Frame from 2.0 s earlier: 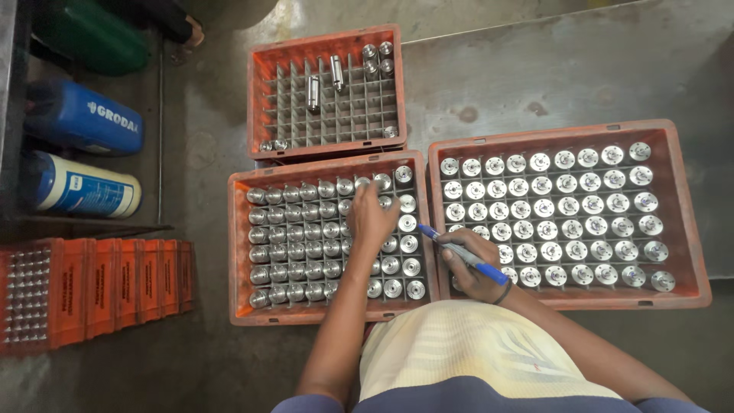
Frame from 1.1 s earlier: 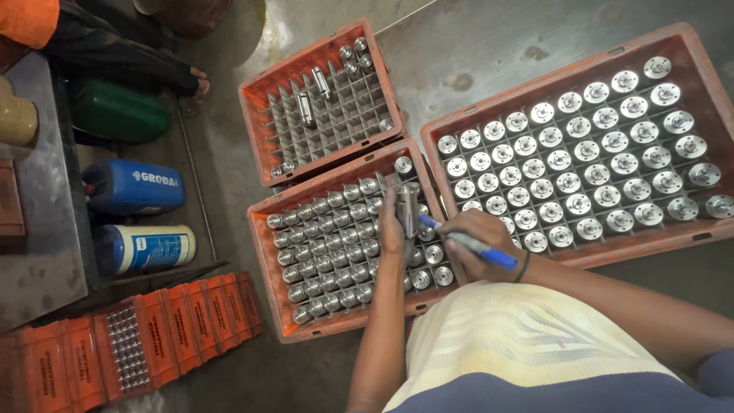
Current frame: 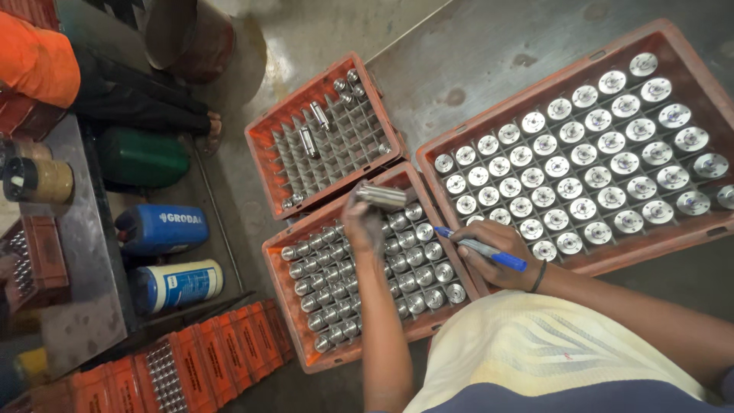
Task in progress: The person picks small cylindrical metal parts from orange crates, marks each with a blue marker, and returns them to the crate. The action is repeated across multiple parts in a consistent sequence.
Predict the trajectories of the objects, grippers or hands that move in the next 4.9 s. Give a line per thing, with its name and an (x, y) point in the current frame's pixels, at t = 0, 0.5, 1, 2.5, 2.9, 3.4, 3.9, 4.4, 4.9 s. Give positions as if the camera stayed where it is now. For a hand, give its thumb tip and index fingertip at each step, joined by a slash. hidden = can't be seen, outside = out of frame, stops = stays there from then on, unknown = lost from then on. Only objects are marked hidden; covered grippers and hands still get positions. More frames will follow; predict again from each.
blue marker: (482, 248) (462, 248) (468, 245) (492, 261) (483, 286) (494, 273) (503, 261) (478, 295) (492, 284)
cylindrical metal part: (382, 196) (409, 227) (392, 198) (409, 178) stops
cylindrical metal part: (435, 298) (435, 298) (435, 298) (418, 256) (426, 257) (428, 263) hidden hidden hidden
cylindrical metal part: (455, 293) (455, 293) (455, 293) (455, 293) (455, 293) (455, 293) (452, 268) (426, 254) (430, 262)
left hand: (364, 197)/(370, 179) (388, 205)/(402, 199) (404, 200)/(388, 189) (402, 233)/(424, 232) (400, 239)/(418, 233) (437, 263)/(425, 253) (455, 280)/(441, 262) (409, 236)/(427, 235) (433, 259)/(427, 253)
right hand: (460, 251)/(453, 240) (439, 257)/(434, 248) (448, 249)/(441, 239) (470, 261)/(463, 251) (465, 289)/(458, 279) (474, 275)/(470, 267) (485, 259)/(480, 249) (463, 292)/(456, 284) (471, 286)/(467, 278)

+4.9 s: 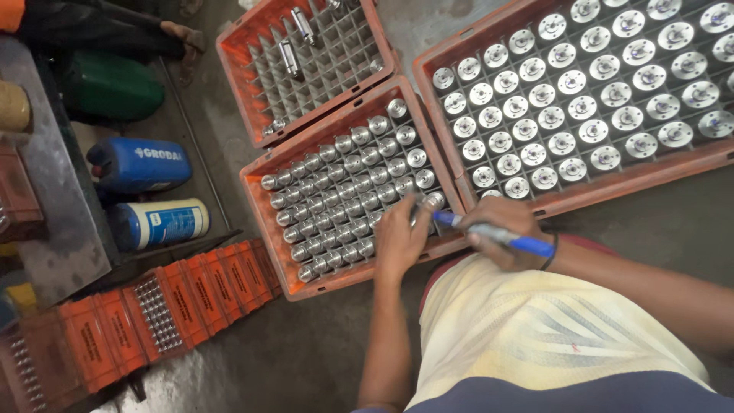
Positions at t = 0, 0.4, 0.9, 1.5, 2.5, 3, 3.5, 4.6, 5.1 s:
blue marker: (495, 233) (516, 214) (545, 213) hidden outside (708, 83) (674, 97) (595, 165) (612, 156)
cylindrical metal part: (422, 210) (440, 225) hidden hidden hidden hidden hidden hidden hidden
cylindrical metal part: hidden hidden hidden hidden hidden hidden (500, 149) (451, 168) hidden
left hand: (425, 206)/(419, 199) (424, 223)/(423, 216) (456, 236)/(449, 228) (427, 220)/(419, 221) (480, 174)/(448, 159) (472, 161)/(447, 146) (478, 127)/(489, 117) (464, 168)/(443, 157) (477, 168)/(453, 159)
right hand: (471, 236)/(467, 226) (499, 208)/(494, 199) (532, 212)/(526, 202) unknown

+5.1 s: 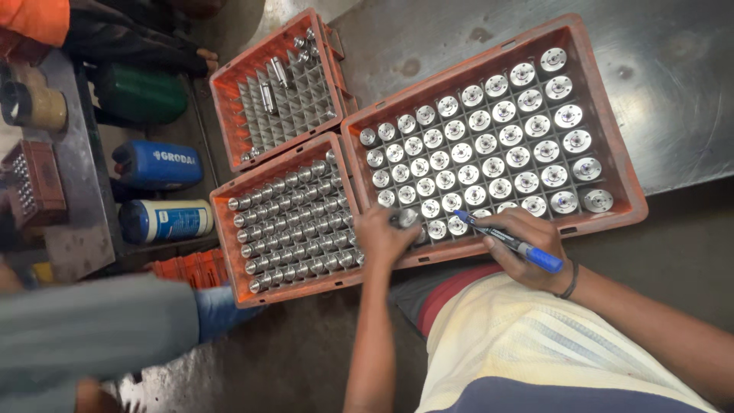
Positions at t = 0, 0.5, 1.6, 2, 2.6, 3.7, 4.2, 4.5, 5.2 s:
blue marker: (509, 241) (477, 284) (517, 257) (488, 290) (513, 253) (500, 275) (538, 241) (550, 219) (538, 242)
cylindrical metal part: (406, 218) (424, 228) hidden hidden hidden hidden hidden hidden hidden
cylindrical metal part: hidden hidden (412, 217) (436, 223) (414, 222) hidden hidden hidden hidden
left hand: (416, 227)/(396, 216) (406, 211)/(426, 208) (417, 219)/(406, 201) (417, 200)/(436, 197) (425, 221)/(413, 209) (439, 198)/(444, 196) (455, 216)/(441, 202) (492, 196)/(461, 186) (461, 172)/(481, 173)
right hand: (488, 237)/(482, 222) (462, 274)/(450, 259) (490, 255)/(484, 240) (473, 277)/(467, 264) (490, 252)/(485, 237) (485, 266)/(478, 254) (518, 236)/(515, 222) (523, 209)/(520, 194) (513, 245)/(511, 233)

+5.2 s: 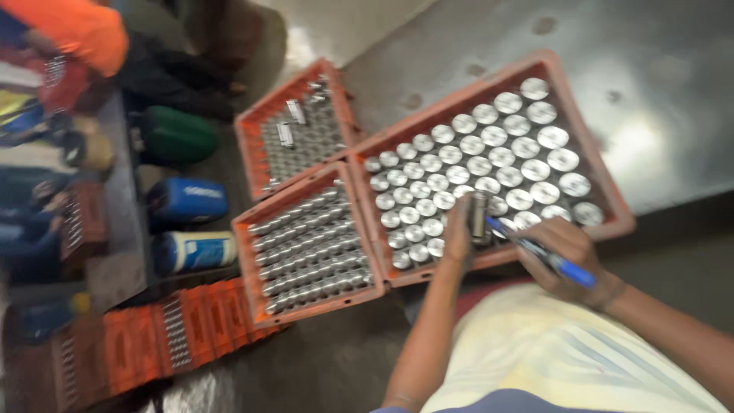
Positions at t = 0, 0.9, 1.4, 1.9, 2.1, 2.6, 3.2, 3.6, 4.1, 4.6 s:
blue marker: (541, 252) (574, 249) (539, 278) (552, 271) (551, 273) (591, 254) (552, 282) (560, 285) (593, 262) (574, 288)
cylindrical metal part: hidden hidden (474, 212) (484, 227) (484, 221) hidden hidden hidden hidden hidden
left hand: (464, 188)/(484, 189) (483, 220)/(469, 211) (460, 186)/(481, 184) (485, 201)/(485, 200) (483, 200)/(481, 202) (522, 217)/(492, 211) (487, 185)/(507, 187) (502, 199)/(505, 196) (519, 222)/(500, 211) (477, 197)/(505, 196)
right hand: (516, 256)/(513, 243) (551, 241)/(547, 227) (524, 267)/(521, 253) (523, 271)/(519, 256) (530, 267)/(526, 252) (570, 246)/(566, 230) (539, 268)/(536, 252) (542, 269)/(540, 256) (572, 253)/(568, 237) (558, 270)/(555, 253)

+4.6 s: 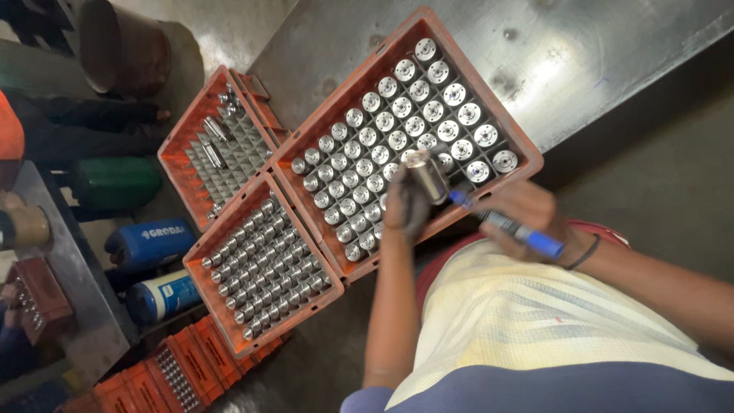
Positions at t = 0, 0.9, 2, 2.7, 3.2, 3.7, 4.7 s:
blue marker: (507, 225) (520, 212) (486, 240) (505, 215) (472, 228) (470, 249) (456, 234)
cylindrical metal part: (427, 178) (448, 187) (456, 181) (456, 181) hidden hidden hidden
left hand: (404, 163)/(432, 154) (438, 175)/(440, 174) (419, 175)/(421, 172) (428, 216)/(405, 214) (386, 181)/(412, 176) (398, 190)/(407, 187) (371, 191)/(396, 183)
right hand: (489, 212)/(484, 197) (497, 210)/(490, 196) (468, 234)/(462, 219) (483, 215)/(477, 201) (453, 238)/(444, 227) (453, 243)/(446, 229) (438, 244)/(430, 233)

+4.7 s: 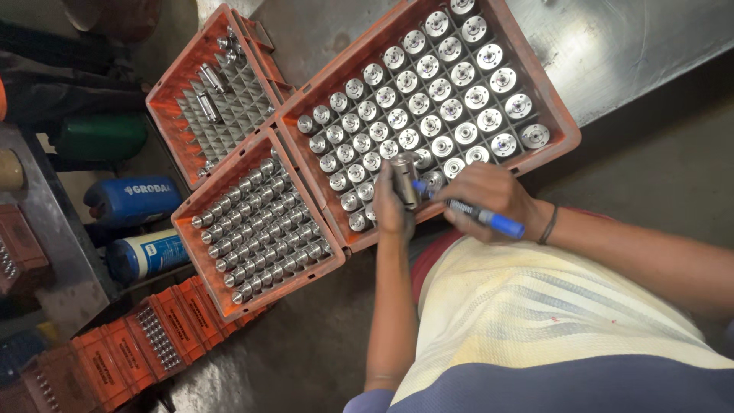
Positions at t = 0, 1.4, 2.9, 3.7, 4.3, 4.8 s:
blue marker: (470, 211) (466, 227) (469, 200) (444, 233) (441, 226) (449, 210)
cylindrical metal part: hidden hidden hidden (373, 207) (377, 209) (355, 220)
left hand: (380, 159)/(407, 153) (345, 188)/(364, 170) (359, 194)/(358, 206) (340, 188)/(369, 183) (361, 195)/(372, 187) (362, 224)/(351, 217)
right hand: (450, 220)/(443, 208) (448, 224)/(440, 211) (448, 203)/(441, 190) (427, 229)/(418, 218) (424, 235)/(414, 225) (429, 216)/(421, 204)

